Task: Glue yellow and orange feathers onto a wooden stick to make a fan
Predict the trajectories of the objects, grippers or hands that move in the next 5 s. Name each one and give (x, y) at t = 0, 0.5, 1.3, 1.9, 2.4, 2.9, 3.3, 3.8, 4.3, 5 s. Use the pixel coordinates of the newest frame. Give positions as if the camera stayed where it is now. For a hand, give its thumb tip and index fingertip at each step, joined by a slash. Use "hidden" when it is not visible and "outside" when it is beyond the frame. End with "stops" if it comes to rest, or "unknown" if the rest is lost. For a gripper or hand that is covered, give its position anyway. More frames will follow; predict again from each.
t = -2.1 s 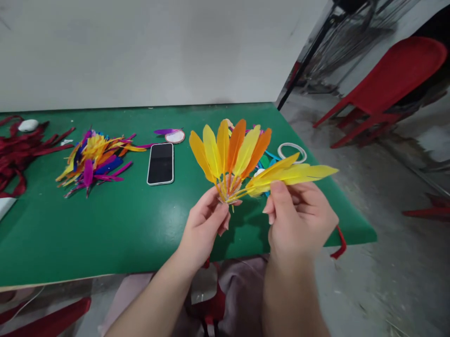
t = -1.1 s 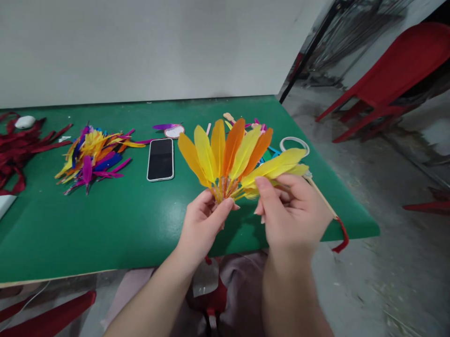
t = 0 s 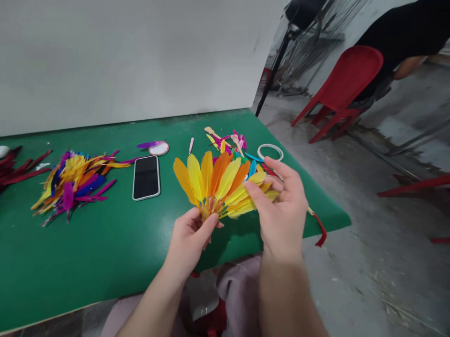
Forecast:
yellow and orange feather fan on a wooden stick: (214, 192) (213, 193) (198, 186) (196, 185) (199, 188) (183, 195) (113, 259) (196, 189) stops
yellow feather: (244, 190) (242, 190) (219, 174) (225, 175) (224, 175) (192, 188) (44, 292) (231, 183) (236, 180) (234, 179)
left hand: (218, 212)/(217, 222) (218, 213)/(217, 224) (206, 204)/(206, 205) (205, 207)/(207, 210) (208, 209)/(208, 209) (181, 213)/(191, 220) (156, 231)/(184, 229) (201, 212)/(202, 223) (207, 212)/(204, 221) (205, 210)/(203, 218)

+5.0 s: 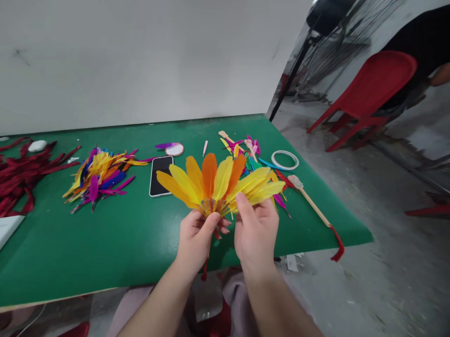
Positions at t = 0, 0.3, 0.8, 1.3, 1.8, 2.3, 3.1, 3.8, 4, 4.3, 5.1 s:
right hand: (236, 192)/(238, 190) (237, 190)/(243, 186) (238, 189)/(239, 188) (241, 189)/(241, 189) (241, 189)/(245, 186) (238, 188)/(239, 188) (240, 187)/(242, 186) (237, 187)/(238, 189) (236, 187)/(238, 192) (238, 187)/(242, 188) (225, 197)/(242, 184)

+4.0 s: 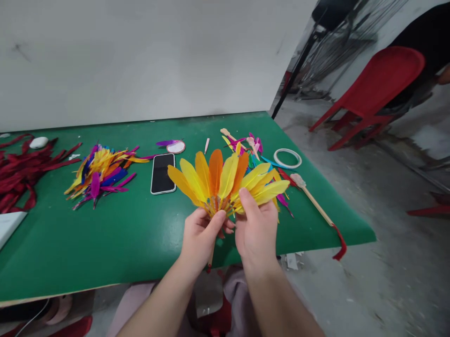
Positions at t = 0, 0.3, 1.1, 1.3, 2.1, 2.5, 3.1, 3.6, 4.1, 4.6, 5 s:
yellow and orange feather fan on a wooden stick: (218, 189) (219, 192) (217, 190) (217, 191) (216, 190) (218, 194) (217, 191) (217, 189) (209, 186) stops
yellow feather: (251, 179) (254, 179) (251, 179) (253, 179) (251, 179) (253, 180) (250, 178) (246, 177) (236, 173) stops
left hand: (227, 209)/(224, 218) (228, 210)/(226, 218) (226, 209)/(223, 218) (228, 210)/(223, 221) (226, 208)/(222, 218) (226, 211)/(227, 221) (227, 209)/(223, 220) (223, 209)/(222, 221) (215, 206)/(215, 215) stops
right hand: (240, 185)/(241, 190) (242, 185)/(245, 186) (228, 195)/(245, 182) (229, 196)/(248, 182) (239, 188)/(242, 185) (240, 188)/(245, 183) (239, 188)/(243, 184) (235, 186)/(241, 186) (222, 191)/(225, 192) (218, 192)/(221, 197) (220, 192)/(224, 196)

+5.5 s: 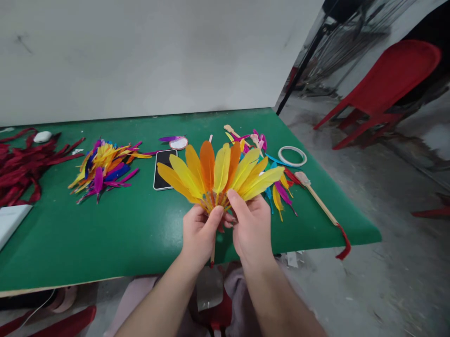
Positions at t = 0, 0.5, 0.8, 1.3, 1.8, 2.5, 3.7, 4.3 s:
yellow feather: (244, 170) (245, 170) (242, 169) (250, 174) (252, 175) (249, 175) (247, 175) (240, 169)
right hand: (229, 188)/(231, 194) (227, 188)/(231, 193) (225, 188)/(229, 193) (215, 196)/(214, 195) (212, 196)/(212, 189) (213, 197)/(216, 190) (212, 196)/(213, 197) (210, 194)/(209, 197)

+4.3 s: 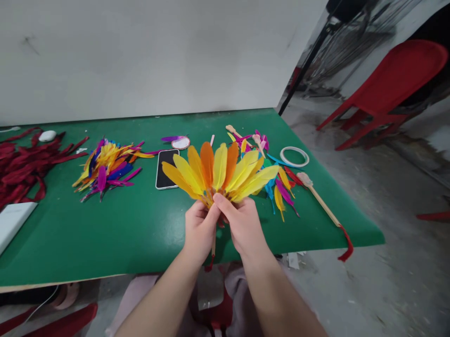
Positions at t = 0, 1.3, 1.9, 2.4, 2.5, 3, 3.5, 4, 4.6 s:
yellow and orange feather fan on a wooden stick: (214, 183) (176, 174) (198, 214) (199, 217) (199, 218) (198, 218) (205, 211) (210, 191) (210, 187)
yellow feather: (242, 169) (148, 172) (182, 213) hidden hidden hidden hidden (220, 177) (222, 174)
left hand: (220, 201)/(219, 212) (98, 181)/(135, 161) (152, 188)/(161, 180) (171, 210)/(187, 209) (171, 211)/(188, 208) (163, 203)/(179, 198) (136, 197)/(152, 182) (217, 216)/(221, 226) (213, 211)/(215, 220)
right hand: (211, 193)/(211, 197) (199, 207)/(199, 205) (221, 240)/(217, 235) (220, 244)/(216, 236) (219, 243)/(216, 236) (220, 243)/(216, 237) (225, 245)/(224, 235) (214, 227)/(215, 218) (229, 223)/(225, 212)

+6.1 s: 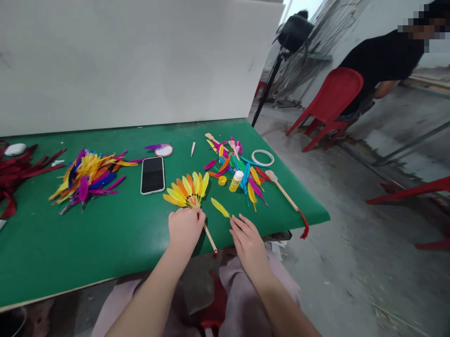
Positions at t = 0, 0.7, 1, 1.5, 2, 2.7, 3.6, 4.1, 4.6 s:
yellow feather: (221, 209) (220, 232) (226, 234) (220, 213) (208, 204) (211, 203) stops
blue feather: hidden hidden hidden hidden (251, 162) (264, 173) (258, 183) (278, 170) hidden
left hand: (199, 210)/(196, 218) (203, 207)/(202, 221) (203, 205)/(205, 218) (227, 206)/(231, 213) (211, 194)/(215, 199) (216, 193)/(218, 198) stops
right hand: (232, 230)/(226, 220) (243, 246)/(232, 243) (249, 239)/(239, 236) (241, 232)/(235, 225) (258, 181)/(260, 176) (278, 174)/(275, 173) (263, 185)/(260, 180) (274, 171)/(270, 173) (264, 181)/(263, 177)

